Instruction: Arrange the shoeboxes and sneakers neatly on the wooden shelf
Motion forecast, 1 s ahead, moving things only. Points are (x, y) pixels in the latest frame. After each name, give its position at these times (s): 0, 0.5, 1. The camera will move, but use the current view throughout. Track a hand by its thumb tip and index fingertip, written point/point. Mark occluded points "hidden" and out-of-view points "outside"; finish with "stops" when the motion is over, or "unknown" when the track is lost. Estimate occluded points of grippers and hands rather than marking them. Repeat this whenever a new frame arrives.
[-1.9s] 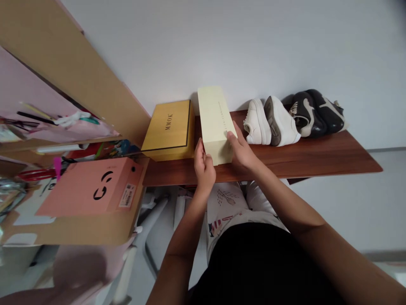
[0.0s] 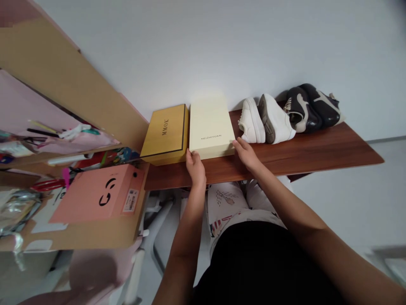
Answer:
left hand: (196, 151)/(190, 145) (257, 145)/(244, 132) (266, 140)/(248, 129)
right hand: (234, 139)/(233, 138) (291, 134)/(297, 129) (275, 137)/(280, 130)

